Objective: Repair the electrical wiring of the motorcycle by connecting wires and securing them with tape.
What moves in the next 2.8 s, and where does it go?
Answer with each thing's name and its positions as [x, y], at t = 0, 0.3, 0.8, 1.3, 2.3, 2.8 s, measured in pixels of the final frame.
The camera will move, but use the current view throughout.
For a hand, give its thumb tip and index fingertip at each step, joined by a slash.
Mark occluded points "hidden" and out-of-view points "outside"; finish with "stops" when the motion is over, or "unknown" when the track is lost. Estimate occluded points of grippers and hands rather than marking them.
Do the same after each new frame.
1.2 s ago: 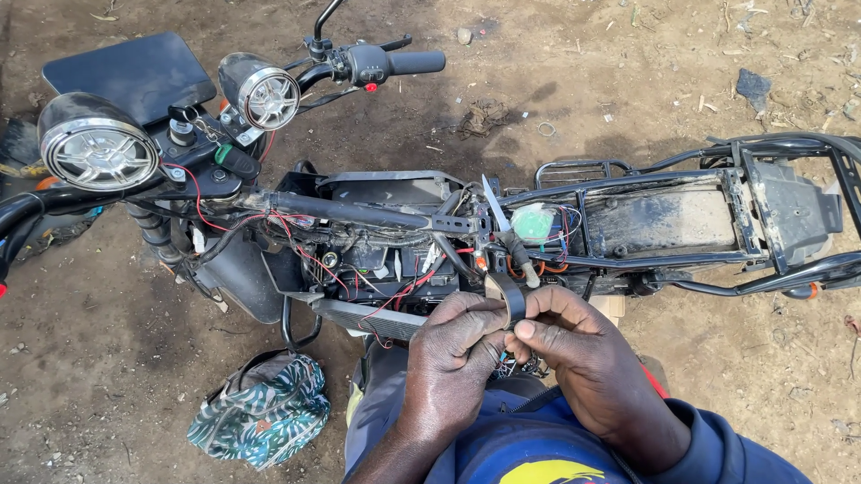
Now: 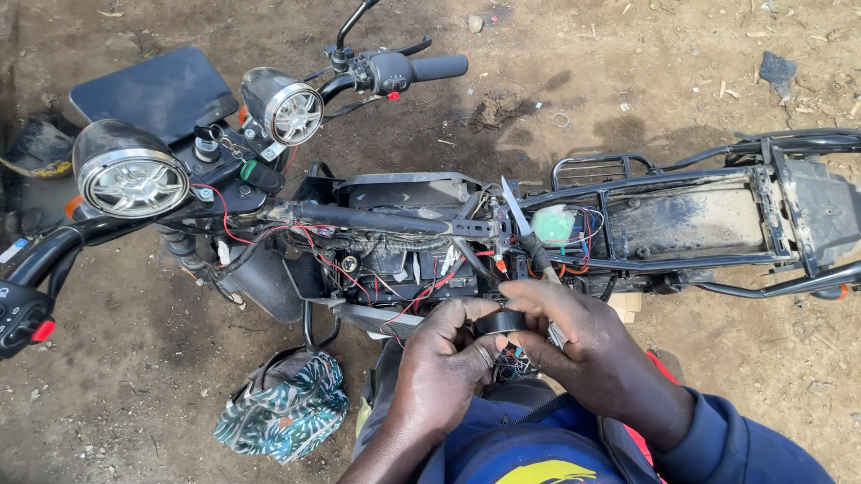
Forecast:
roll of black electrical tape: [499, 323] [461, 307] [400, 289] [397, 296] [387, 296] [388, 298]
left hand: [500, 342]/[497, 305] [472, 325]/[471, 312] [420, 309]/[428, 287] [412, 313]/[418, 292] [399, 313]/[410, 305] [399, 320]/[407, 309]
right hand: [513, 333]/[502, 301] [485, 306]/[480, 297] [434, 290]/[426, 284] [434, 296]/[422, 293] [417, 298]/[412, 304] [417, 302]/[411, 307]

